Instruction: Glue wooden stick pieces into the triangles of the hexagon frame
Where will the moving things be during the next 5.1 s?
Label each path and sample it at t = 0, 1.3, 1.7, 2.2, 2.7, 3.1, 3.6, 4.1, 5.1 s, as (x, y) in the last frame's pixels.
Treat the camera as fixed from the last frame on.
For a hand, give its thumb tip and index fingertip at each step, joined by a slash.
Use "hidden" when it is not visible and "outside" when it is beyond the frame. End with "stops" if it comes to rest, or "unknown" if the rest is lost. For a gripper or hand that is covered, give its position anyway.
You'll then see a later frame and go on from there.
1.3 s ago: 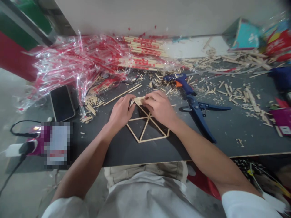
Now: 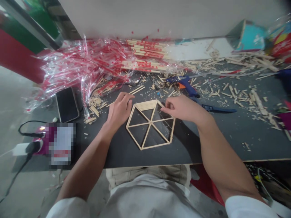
short wooden stick: (137, 91) (136, 99) (144, 100) (151, 101) (147, 106) (146, 109) stops
left hand: (131, 101)/(134, 98) (127, 103)/(132, 97) (133, 99)/(137, 99) (138, 104)/(138, 98) (134, 110)/(135, 102) (135, 108)/(136, 102) (136, 107)/(137, 102) (138, 107)/(141, 105) (140, 108)/(141, 106)
right hand: (163, 109)/(170, 112) (161, 98)/(163, 102) (156, 99)/(153, 99) (153, 100)/(149, 101) (151, 106)/(150, 108) (151, 111)/(149, 111) (152, 110)/(150, 112) (151, 109)/(150, 111) (156, 110)/(157, 113)

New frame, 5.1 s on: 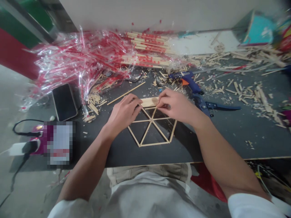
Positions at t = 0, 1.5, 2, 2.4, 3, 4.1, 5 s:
left hand: (141, 106)/(142, 104) (140, 105)/(142, 105) (140, 106)/(143, 105) (141, 104)/(141, 105) (150, 107)/(147, 108) stops

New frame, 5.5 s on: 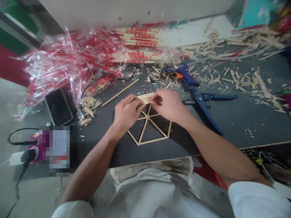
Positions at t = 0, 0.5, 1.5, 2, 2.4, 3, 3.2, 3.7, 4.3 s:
left hand: (144, 104)/(143, 106) (144, 104)/(143, 107) (146, 104)/(143, 107) (138, 106)/(143, 106) (136, 108)/(143, 106) (138, 107)/(143, 106) (139, 106)/(143, 106) (141, 106)/(143, 106) (138, 109)/(145, 107)
right hand: (153, 102)/(153, 104) (153, 104)/(153, 104) (151, 105)/(152, 105) (148, 107)/(150, 106) (149, 108)/(152, 107) (150, 108)/(152, 105) (150, 109)/(152, 105) (149, 108)/(152, 104) (159, 93)/(157, 91)

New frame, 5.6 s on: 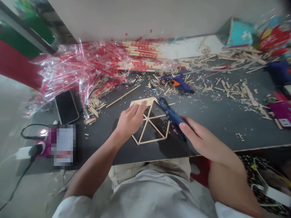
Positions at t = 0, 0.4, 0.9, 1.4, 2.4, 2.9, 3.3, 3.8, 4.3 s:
blue cutting pliers: (173, 117) (168, 115) (162, 115) (161, 115) (161, 115) (161, 116) (160, 114) (179, 111) (216, 101)
left hand: (145, 109)/(146, 104) (144, 109)/(146, 103) (146, 112)/(148, 108) (148, 113)/(150, 111) (149, 113)/(150, 110) (150, 113)/(151, 110) (145, 111)/(147, 110) (139, 105)/(141, 105) (144, 108)/(143, 109)
right hand: (178, 122)/(172, 123) (172, 120)/(165, 121) (168, 123)/(161, 121) (166, 123)/(160, 122) (166, 124)/(160, 125) (164, 123)/(169, 133) (163, 119)/(169, 129) (178, 119)/(183, 122) (208, 107)/(223, 104)

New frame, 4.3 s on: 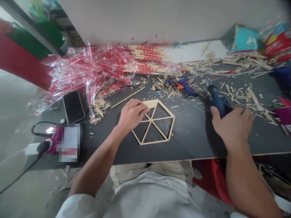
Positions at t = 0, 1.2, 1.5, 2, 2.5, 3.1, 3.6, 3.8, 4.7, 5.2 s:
blue hot glue gun: (183, 82) (183, 82) (183, 82) (183, 82) (183, 82) (183, 82) (183, 82) (179, 81) (185, 72) (177, 79)
left hand: (148, 109)/(147, 110) (151, 112)/(145, 108) (149, 109)/(145, 109) (150, 108)/(147, 111) (149, 108)/(146, 112) (148, 106)/(146, 110) (146, 106)/(146, 108) (147, 103)/(149, 101) (151, 89)/(146, 89) (151, 93)/(148, 92)
right hand: (213, 110)/(228, 108) (154, 108)/(153, 111) (153, 108)/(152, 110) (151, 108)/(152, 110) (155, 102)/(153, 106) (158, 101)/(154, 103) (163, 96)/(158, 97) (175, 88)/(175, 83) (178, 83)/(184, 78) (170, 88)/(176, 87)

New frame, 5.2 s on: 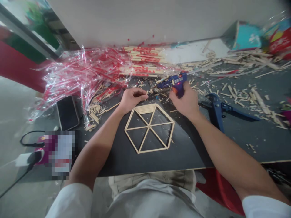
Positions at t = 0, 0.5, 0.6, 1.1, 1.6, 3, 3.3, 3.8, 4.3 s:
blue hot glue gun: (176, 81) (173, 82) (174, 82) (174, 82) (175, 82) (173, 83) (172, 84) stops
left hand: (149, 97)/(146, 96) (149, 98)/(146, 97) (148, 97)/(146, 96) (148, 98)/(146, 97) (148, 94)/(143, 93) (147, 92)/(142, 92) (147, 90)/(141, 92) stops

